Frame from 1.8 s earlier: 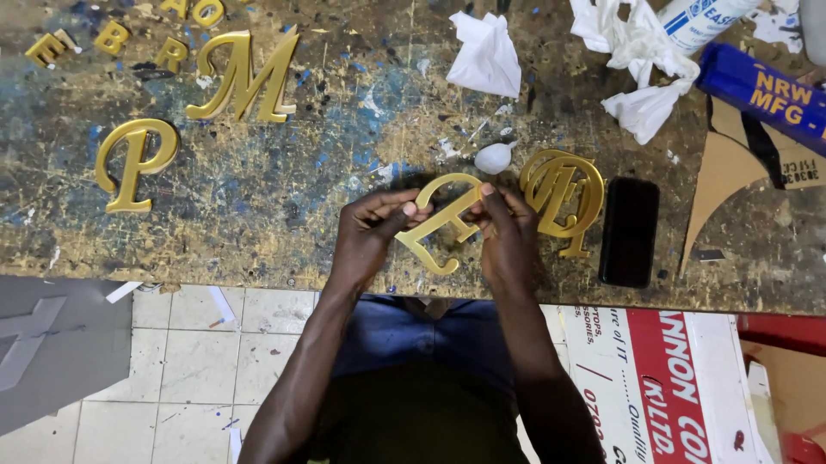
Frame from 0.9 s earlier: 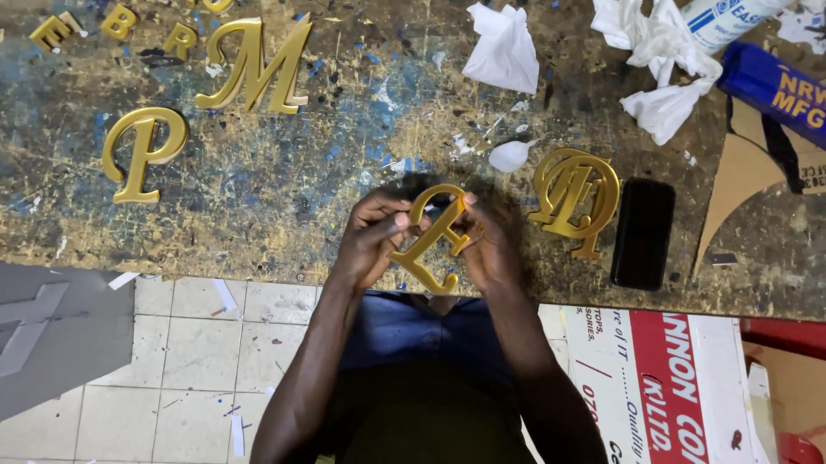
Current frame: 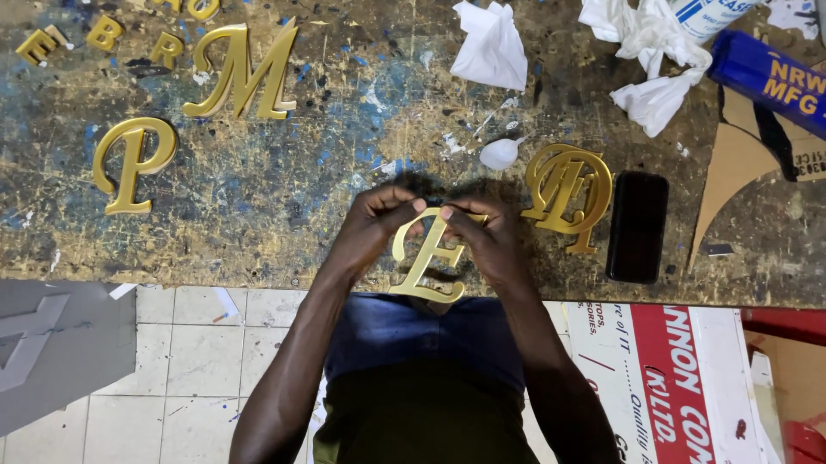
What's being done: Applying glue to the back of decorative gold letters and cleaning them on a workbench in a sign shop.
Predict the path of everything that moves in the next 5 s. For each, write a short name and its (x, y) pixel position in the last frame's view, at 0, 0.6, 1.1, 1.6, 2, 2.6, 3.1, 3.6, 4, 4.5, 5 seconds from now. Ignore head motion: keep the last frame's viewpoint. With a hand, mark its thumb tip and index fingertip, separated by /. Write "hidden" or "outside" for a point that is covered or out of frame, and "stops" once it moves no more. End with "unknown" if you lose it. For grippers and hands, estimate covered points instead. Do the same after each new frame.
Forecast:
gold script letter E: (430, 251) (446, 236) (451, 224) (448, 217) (450, 216) (460, 218) (446, 229) (448, 238) (451, 243) (450, 254) (453, 262)
left hand: (424, 205)/(424, 206) (425, 232)/(426, 228) (428, 229)/(429, 221) (422, 225)/(422, 215) (418, 231)/(418, 218) (426, 237)/(422, 223) (452, 236)/(435, 217) (450, 248)/(434, 242) (458, 245)/(458, 214) (452, 242)/(455, 226) (459, 256)/(457, 243)
right hand: (442, 208)/(441, 209) (465, 198)/(464, 189) (440, 216)/(451, 214) (457, 218)/(454, 211) (476, 213)/(458, 208) (494, 211)/(472, 209) (491, 207)/(476, 186) (495, 213)/(482, 201) (501, 227)/(489, 211) (489, 242)/(484, 221) (488, 255)/(484, 245)

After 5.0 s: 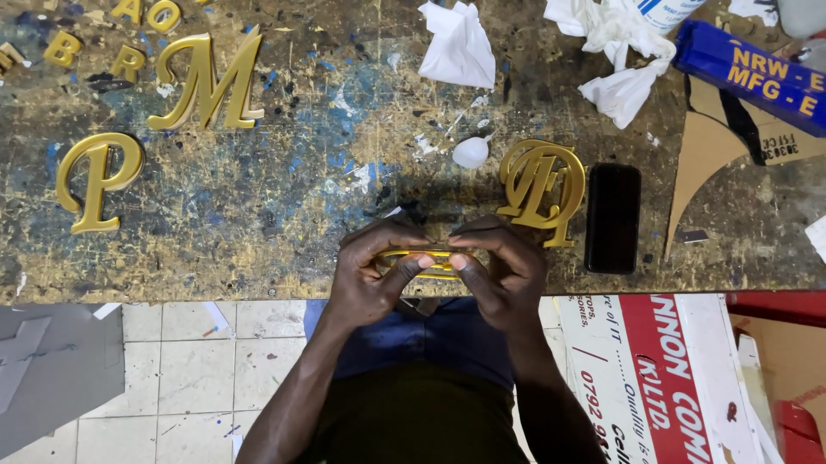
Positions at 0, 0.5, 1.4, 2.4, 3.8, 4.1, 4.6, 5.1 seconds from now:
gold script letter E: (423, 262) (422, 261) (434, 209) (351, 146) (298, 167) (297, 148) (349, 175) (366, 170)
small white tissue: (457, 46) (457, 46) (457, 46) (457, 46) (359, 229) (378, 223) (349, 231) (349, 231)
left hand: (430, 255)/(427, 242) (432, 260)/(439, 243) (480, 276)/(469, 242) (395, 163)/(384, 159) (374, 204)/(365, 184) (366, 196)/(360, 181) (408, 230)/(399, 208) (369, 212)/(364, 193)
right hand: (457, 253)/(453, 242) (450, 262)/(447, 249) (496, 222)/(500, 206) (518, 101)/(528, 85) (373, 218)/(373, 199) (383, 210)/(406, 180) (395, 204)/(390, 195) (415, 213)/(406, 208)

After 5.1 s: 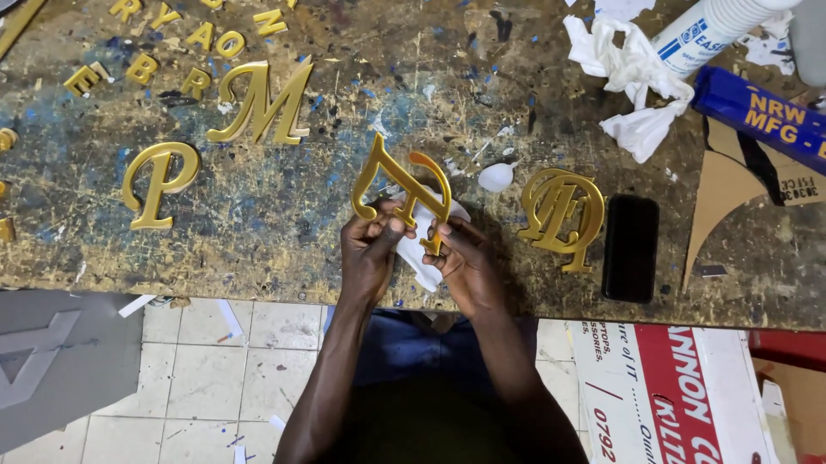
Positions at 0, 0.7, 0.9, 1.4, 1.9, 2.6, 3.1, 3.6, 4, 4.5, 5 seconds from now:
gold script letter E: (401, 187) (408, 191) (406, 193) (409, 194) (409, 204) (448, 248) (455, 248) (455, 248) (449, 226) (449, 224) (434, 215)
left hand: (401, 225)/(398, 207) (404, 225)/(405, 210) (403, 225)/(405, 211) (388, 219)/(397, 211) (399, 236)/(403, 224) (433, 251)/(423, 240) (439, 253)/(426, 243) (439, 257)/(427, 253) (430, 246)/(424, 243) (447, 242)/(440, 225) (439, 234)/(432, 225)
right hand: (444, 229)/(436, 224) (442, 239)/(434, 234) (442, 240)/(433, 234) (443, 241)/(437, 235) (446, 239)/(439, 231) (448, 256)/(462, 218) (447, 256)/(472, 243) (446, 261)/(464, 247) (448, 241)/(454, 231) (455, 238)/(458, 232) (454, 250)/(457, 240)

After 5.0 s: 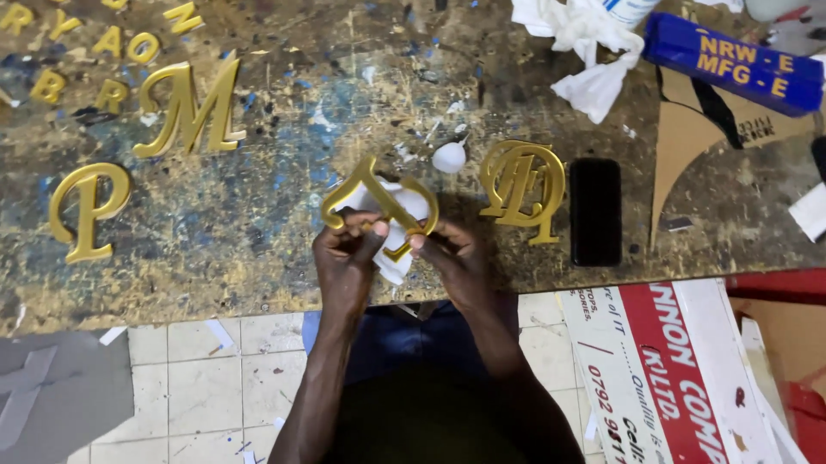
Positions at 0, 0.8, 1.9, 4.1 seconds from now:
gold script letter E: (383, 206) (388, 190) (527, 234) (493, 200)
left hand: (389, 226)/(382, 217) (381, 258)/(394, 258) (473, 226)/(484, 202) (290, 262)/(326, 197)
right hand: (410, 240)/(412, 228) (409, 241)/(403, 234) (543, 253)/(530, 247) (342, 231)/(333, 179)

